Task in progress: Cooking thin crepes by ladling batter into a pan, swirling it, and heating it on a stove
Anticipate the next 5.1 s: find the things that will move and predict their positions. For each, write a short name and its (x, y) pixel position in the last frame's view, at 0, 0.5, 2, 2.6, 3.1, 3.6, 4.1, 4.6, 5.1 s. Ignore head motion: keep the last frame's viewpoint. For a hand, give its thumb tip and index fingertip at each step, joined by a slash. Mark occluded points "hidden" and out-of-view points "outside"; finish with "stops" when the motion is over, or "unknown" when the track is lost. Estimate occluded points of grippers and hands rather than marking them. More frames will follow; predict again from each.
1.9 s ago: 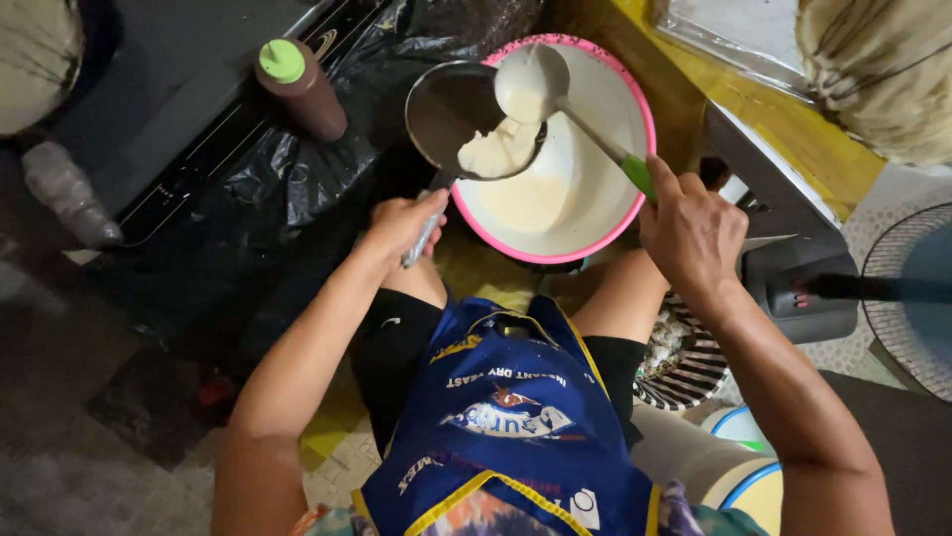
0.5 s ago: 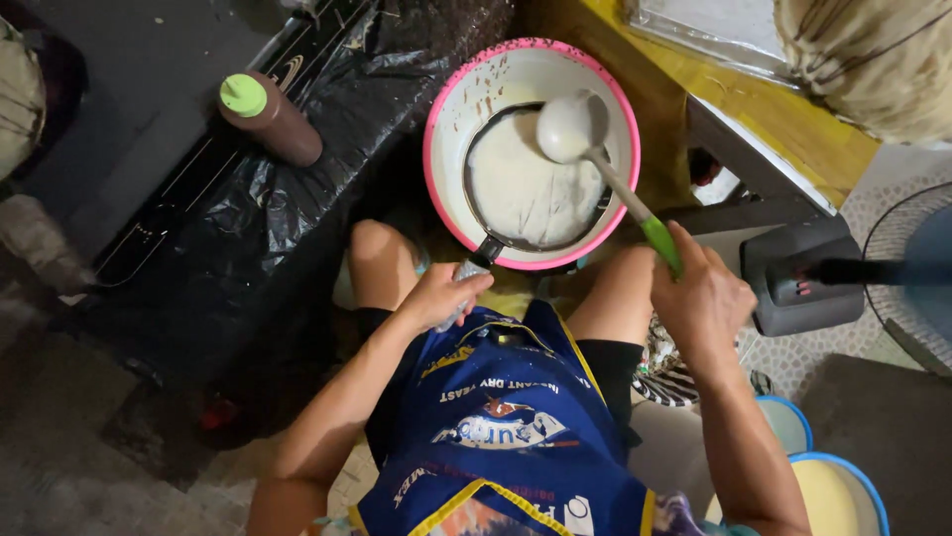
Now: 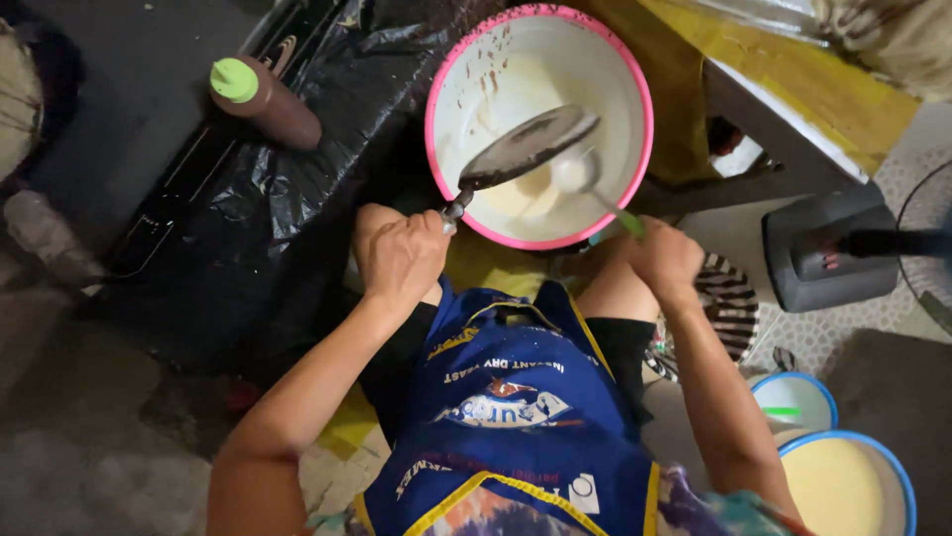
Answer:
metal ladle with green handle: (602, 201) (570, 216) stops
black frying pan with wrapped handle: (528, 147) (523, 157) outside hidden hidden hidden hidden hidden hidden
black frying pan with wrapped handle: (9, 104) (9, 104) outside outside outside outside outside outside outside
thin crepe with chocolate lines: (9, 104) (9, 104) outside hidden hidden outside outside outside outside
left hand: (453, 225)/(430, 234) (442, 231)/(431, 243) (73, 188)/(110, 199) (107, 219)/(117, 237) unknown
right hand: (635, 235)/(639, 228) (603, 241)/(607, 228) (507, 100)/(450, 87) (888, 92)/(942, 48) outside outside (783, 23)/(786, 1) (657, 104)/(641, 116) (870, 33)/(865, 23)

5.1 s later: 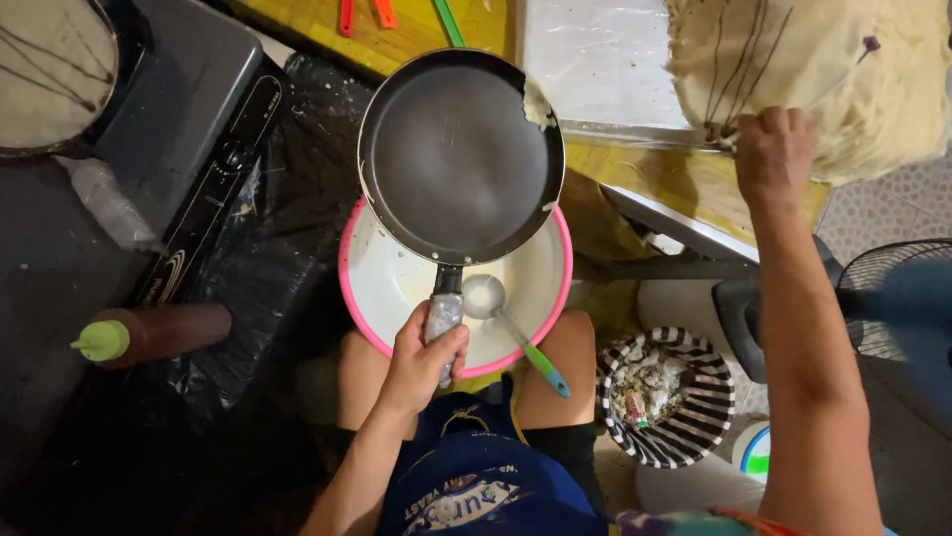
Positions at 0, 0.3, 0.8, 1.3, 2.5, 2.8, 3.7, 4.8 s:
black frying pan with wrapped handle: (461, 156) (409, 163) (297, 189) (620, 318) (698, 435) (682, 459) (769, 520) outside
green plastic spatula: (448, 21) (448, 21) outside (656, 350) (661, 420) (692, 448) hidden (417, 10)
thin crepe with chocolate lines: (803, 77) (753, 56) stops
left hand: (464, 328)/(460, 319) (425, 342)/(423, 330) (354, 358)/(349, 348) (547, 418)/(540, 401) (637, 470)/(618, 464) (624, 480)/(601, 476) (595, 517)/(600, 532) (60, 356)/(94, 353)
right hand: (754, 140)/(747, 131) (704, 143)/(697, 126) (460, 6)/outside (675, 401)/(683, 375) (646, 470)/(653, 450) (680, 471)/(683, 464) (669, 456)/(679, 458) (428, 75)/(432, 31)

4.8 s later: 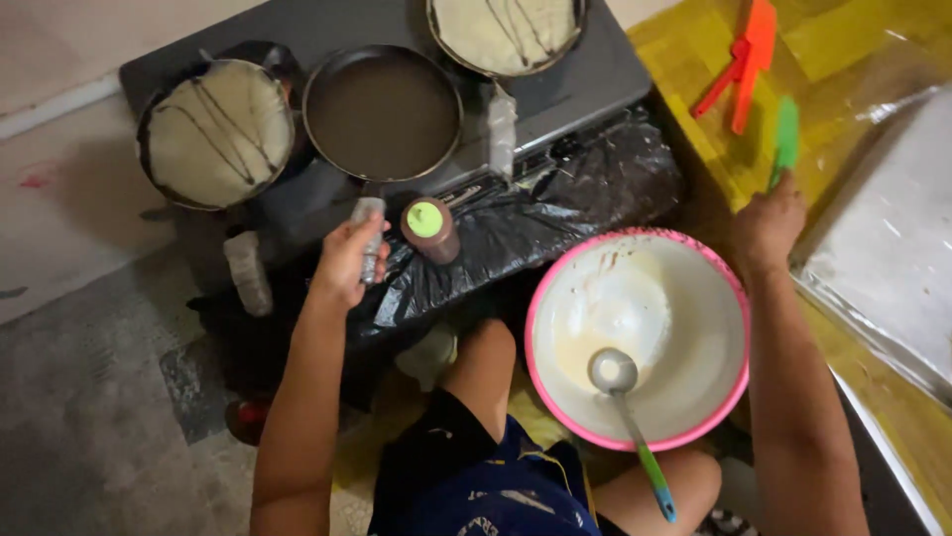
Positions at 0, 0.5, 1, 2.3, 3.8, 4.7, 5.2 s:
black frying pan with wrapped handle: (382, 115) (403, 110) (404, 118) stops
black frying pan with wrapped handle: (506, 15) (506, 15) (506, 15) outside outside (640, 142) (791, 450)
green plastic spatula: (784, 144) (775, 163) (775, 163) (775, 163) (775, 163) (806, 111) (793, 508)
left hand: (375, 214)/(384, 225) (384, 210)/(397, 243) (421, 356)/(425, 374) (539, 411)/(526, 403) (674, 458)/(661, 410) (588, 294)/(583, 292) (670, 500)/(652, 492)
right hand: (752, 193)/(784, 165) (568, 168)/(583, 136) (587, 151)/(597, 154) outside outside (784, 153)/(815, 126) outside

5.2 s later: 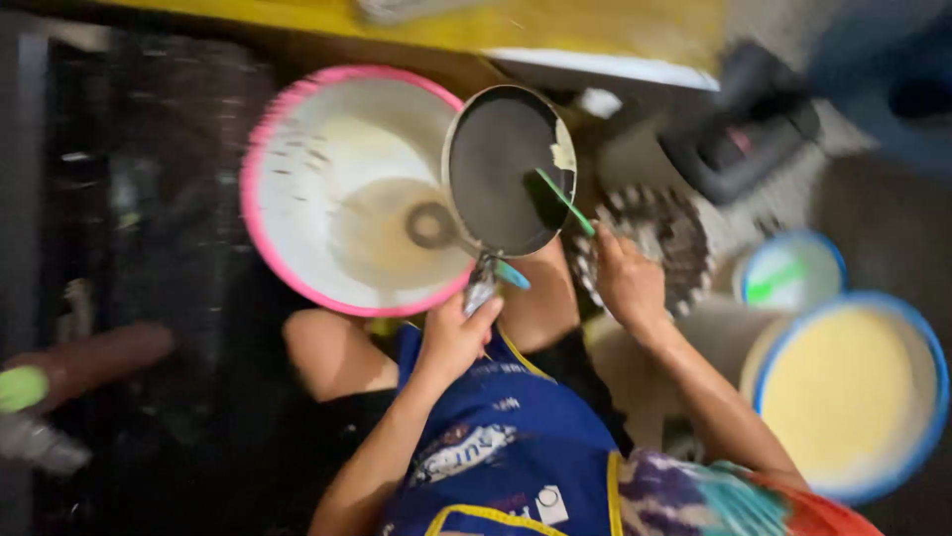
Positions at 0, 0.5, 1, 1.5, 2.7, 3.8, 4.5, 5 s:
black frying pan with wrapped handle: (510, 171) (642, 259) (649, 270) (660, 269) (667, 284) (693, 309) (110, 139) outside
green plastic spatula: (564, 201) (697, 318) (718, 300) (743, 303) (689, 282) (701, 278) (579, 214) (264, 48)
left hand: (494, 302)/(486, 309) (610, 321)/(591, 334) (620, 330)/(595, 341) (611, 309)/(603, 330) (625, 334)/(597, 347) (567, 313)/(566, 310) (236, 403)/(253, 384) outside/(16, 461)
right hand: (598, 244)/(604, 218) (683, 350)/(686, 336) (677, 334)/(684, 315) (689, 330)/(698, 321) (661, 324)/(666, 306) (745, 328)/(747, 315) (595, 225)/(590, 199) (298, 76)/(284, 47)

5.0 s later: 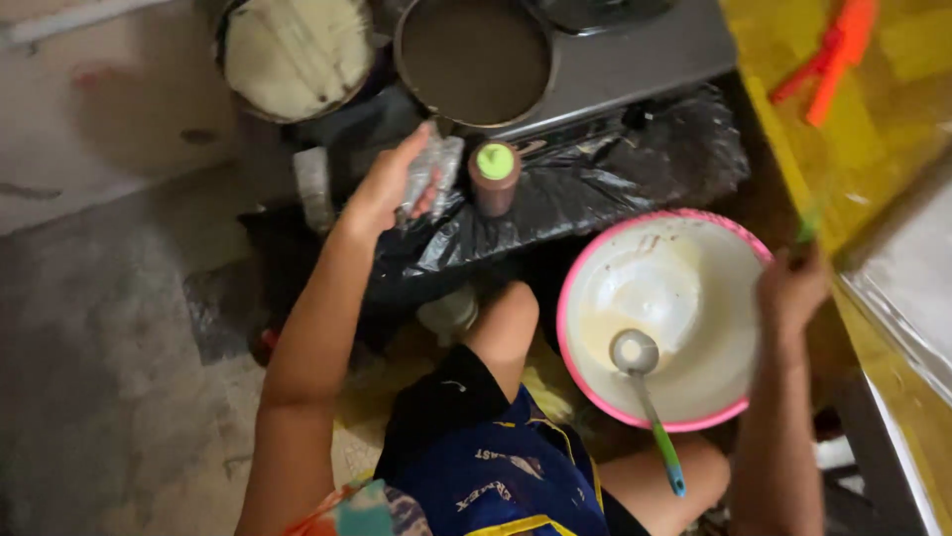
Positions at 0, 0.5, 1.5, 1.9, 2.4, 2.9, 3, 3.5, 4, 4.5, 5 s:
black frying pan with wrapped handle: (296, 52) (296, 52) (288, 2) outside outside outside outside outside (695, 139) (690, 122) (836, 488)
green plastic spatula: (811, 223) (841, 181) (841, 181) (841, 181) (841, 181) (841, 181) (841, 181) (841, 181) (841, 181) (898, 126) (822, 533)
thin crepe with chocolate lines: (296, 52) (296, 52) (287, 4) outside outside outside outside outside outside outside hidden
left hand: (426, 131)/(433, 176) (382, 252)/(372, 254) (462, 382)/(449, 378) (549, 395)/(536, 386) (607, 411)/(593, 399) (604, 408)/(593, 394) (594, 410)/(582, 397) (627, 432)/(624, 403) (656, 344)/(658, 307) (610, 272)/(602, 270) (694, 493)/(675, 483)
right hand: (788, 247)/(806, 230) (741, 186)/(736, 183) (351, 188)/(324, 166) (838, 496)/(827, 468) outside outside outside outside (676, 318)/(619, 313) (867, 163)/(907, 138) outside

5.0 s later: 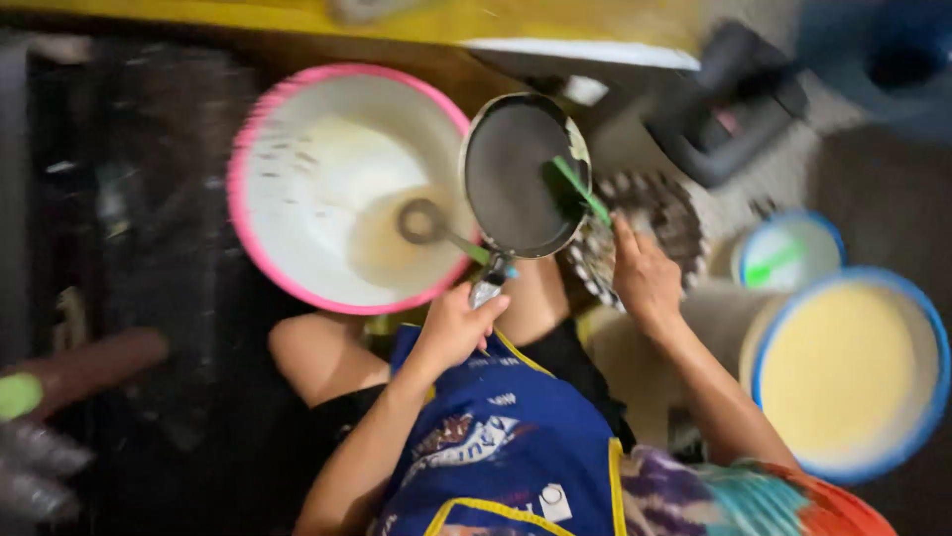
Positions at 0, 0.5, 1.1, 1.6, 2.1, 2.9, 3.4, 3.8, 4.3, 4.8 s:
black frying pan with wrapped handle: (527, 176) (639, 259) (630, 250) (615, 239) (627, 254) (649, 280) (599, 147) outside outside outside
green plastic spatula: (582, 191) (652, 276) (675, 310) (708, 294) (694, 287) (720, 245) (661, 244) (436, 87) outside (196, 23)
left hand: (498, 299)/(489, 307) (627, 330)/(599, 344) (614, 313)/(593, 322) (601, 304)/(579, 311) (610, 322)/(586, 323) (586, 323)/(594, 351) (495, 339)/(509, 353) outside outside (211, 349)/(168, 374)
right hand: (616, 245)/(617, 213) (643, 319)/(648, 300) (663, 359)/(670, 337) (682, 340)/(691, 320) (671, 319)/(675, 309) (688, 288)/(685, 280) (642, 283)/(658, 268) (487, 136)/(477, 104) outside (390, 232)/(381, 218)

